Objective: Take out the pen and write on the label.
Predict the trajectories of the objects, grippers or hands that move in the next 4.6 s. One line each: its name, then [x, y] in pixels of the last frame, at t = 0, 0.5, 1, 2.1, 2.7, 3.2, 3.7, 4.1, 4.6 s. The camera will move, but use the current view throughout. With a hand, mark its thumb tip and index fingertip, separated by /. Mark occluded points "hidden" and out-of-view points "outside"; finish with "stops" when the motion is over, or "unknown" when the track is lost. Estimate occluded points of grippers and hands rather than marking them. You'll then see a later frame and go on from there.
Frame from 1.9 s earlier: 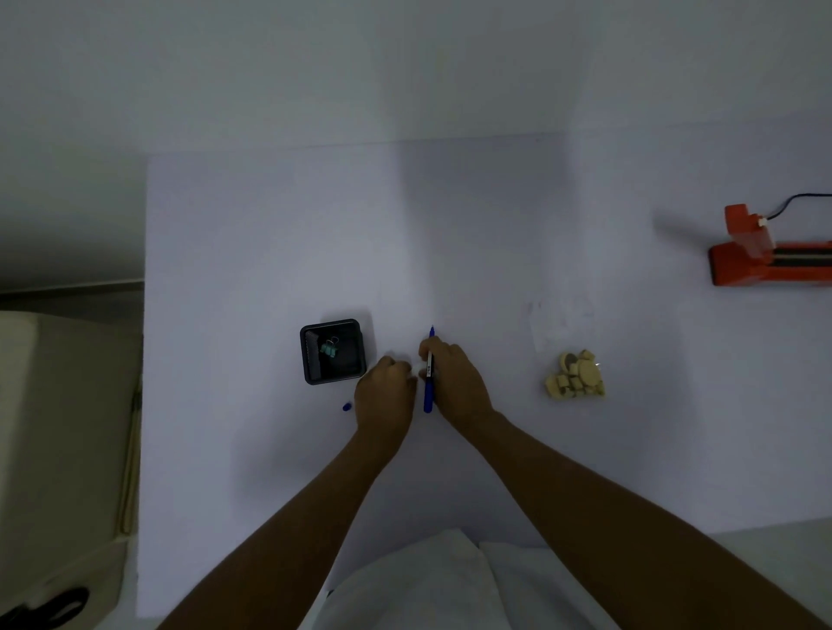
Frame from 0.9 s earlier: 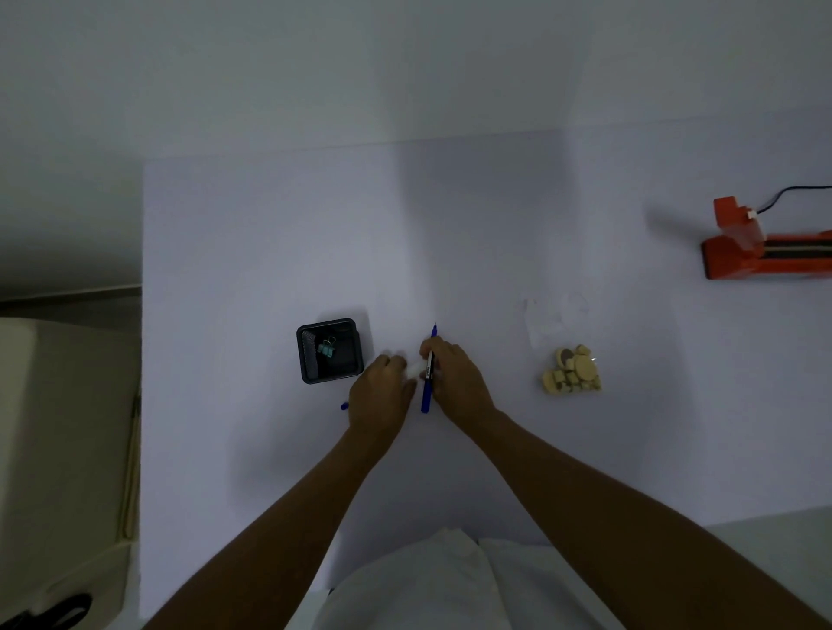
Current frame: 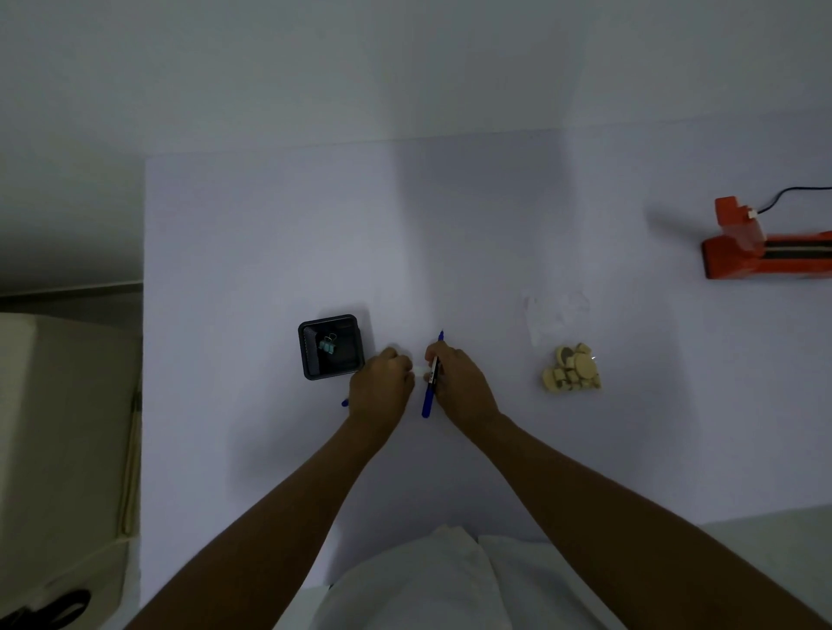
blue marker pen: [433, 375] [428, 378] [438, 373] [427, 349] [424, 360] [415, 363] [422, 365] stops
left hand: [404, 375]/[401, 383] [410, 374]/[412, 358] [412, 351]/[414, 379] [401, 376]/[411, 375] [399, 377]/[401, 379] [390, 376]/[396, 386] [403, 374]/[400, 384] stops
right hand: [438, 378]/[427, 364] [437, 377]/[427, 369] [441, 372]/[437, 361] [404, 328]/[395, 343] [403, 345]/[414, 378] [403, 350]/[409, 378] [411, 350]/[417, 378] stops

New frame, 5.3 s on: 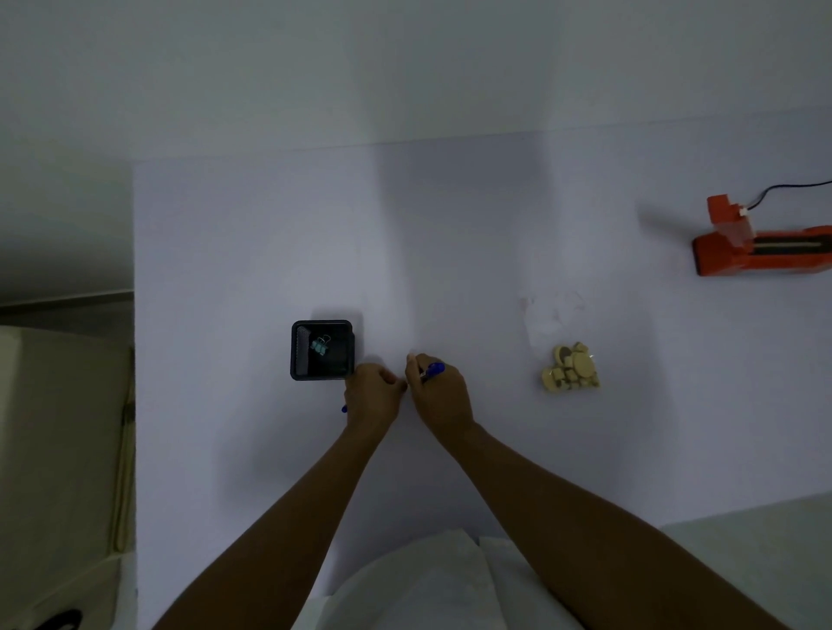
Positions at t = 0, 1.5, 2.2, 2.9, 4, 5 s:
blue marker pen: [425, 375] [432, 377] [422, 377] [415, 378] [408, 351] [413, 328]
small blue pen cap: [345, 409] [345, 409] [345, 409] hidden [361, 376] [364, 353]
left hand: [405, 378]/[400, 389] [404, 379]/[400, 388] [393, 385]/[400, 401] [347, 410]/[353, 411] [350, 379]/[357, 368] [354, 347]/[370, 351]
right hand: [415, 359]/[418, 385] [420, 363]/[424, 390] [400, 359]/[402, 378] [390, 361]/[385, 385] [392, 325]/[378, 367] [386, 309]/[381, 350]

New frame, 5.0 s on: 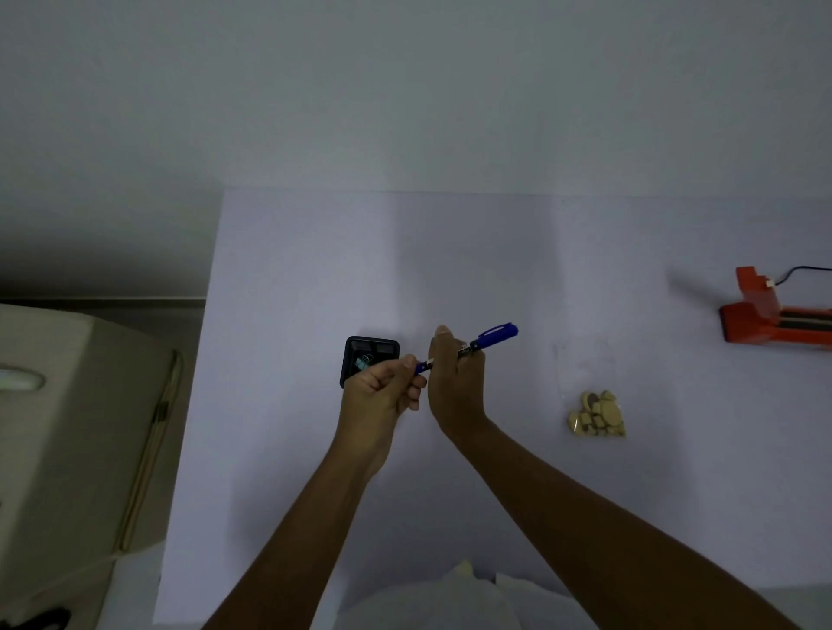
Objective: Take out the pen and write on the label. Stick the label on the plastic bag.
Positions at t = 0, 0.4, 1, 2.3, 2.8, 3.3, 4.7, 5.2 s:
blue marker pen: [465, 349] [357, 344] [362, 367] [355, 382] stops
small blue pen cap: [419, 368] [324, 342] [360, 367] [338, 383] stops
small white sticker label: hidden hidden [445, 417] [547, 384] [745, 412] outside [478, 430] [490, 418]
left hand: [411, 361]/[425, 366] [341, 332]/[340, 343] [371, 365]/[364, 362] [527, 421]/[520, 401] [697, 437]/[700, 412] outside [456, 435]/[461, 425] [484, 430]/[485, 418]
right hand: [440, 331]/[435, 366] [415, 388]/[419, 391] [447, 424]/[449, 401] [533, 400]/[514, 397] [707, 432]/[698, 424] outside [476, 432]/[473, 425] [512, 409]/[500, 406]

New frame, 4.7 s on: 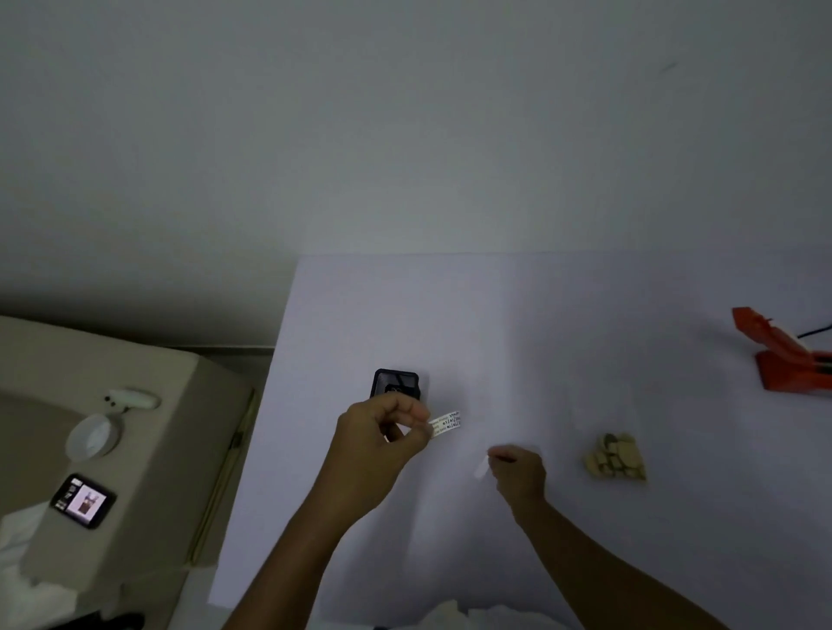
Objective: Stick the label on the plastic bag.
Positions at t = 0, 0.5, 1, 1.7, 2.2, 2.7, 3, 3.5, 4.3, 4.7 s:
small white sticker label: [443, 423] [476, 431] [583, 437] [621, 413] [610, 418] [607, 415] [608, 416] [605, 415] [612, 413] [606, 417]
left hand: [427, 427]/[429, 418] [457, 431]/[456, 419] [568, 438]/[570, 426] [611, 413]/[612, 411] [602, 415]/[594, 410] [598, 414]/[590, 405] [599, 414]/[592, 404] [599, 412]/[583, 407] [607, 408]/[584, 408] [597, 415]/[583, 409]
right hand: [490, 463]/[488, 457] [507, 432]/[496, 429] [589, 437]/[585, 438] [630, 412]/[628, 416] [623, 416]/[623, 419] [620, 415]/[621, 421] [620, 417]/[623, 424] [611, 412]/[628, 415] [617, 410]/[641, 415] [612, 414]/[635, 414]

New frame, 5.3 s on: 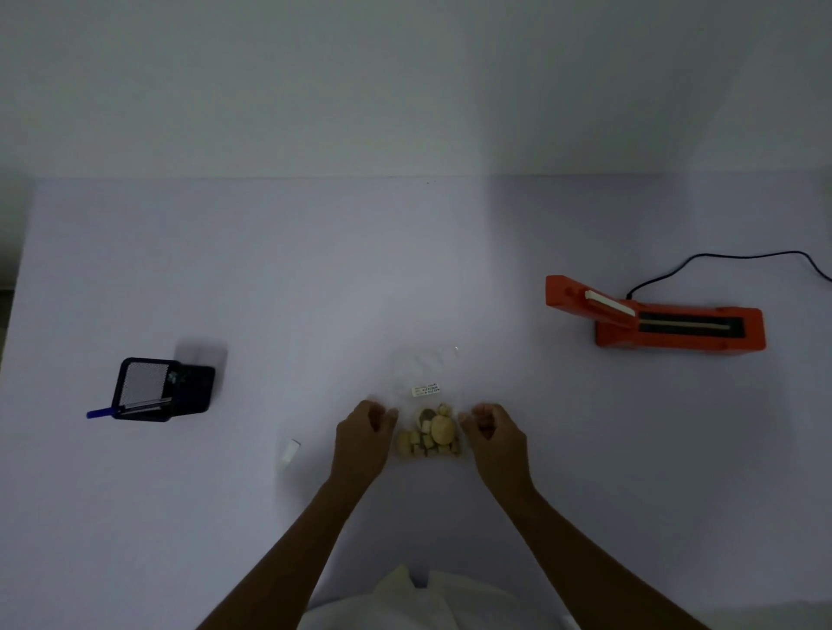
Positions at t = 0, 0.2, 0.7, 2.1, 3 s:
small white sticker label: [425, 390] [428, 381] [424, 293] stops
clear plastic bag of wooden discs: [428, 412] [428, 405] [423, 315] [429, 320] [429, 320]
red heat sealer: [670, 325] [670, 325] [670, 325] [670, 325] [645, 279]
left hand: [393, 410]/[387, 418] [395, 414]/[396, 416] [395, 325]/[394, 328] [641, 359]/[608, 316] [643, 303]/[624, 271]
right hand: [464, 415]/[472, 416] [457, 424]/[462, 411] [454, 341]/[458, 327] [738, 372]/[769, 358] [720, 312]/[739, 280]

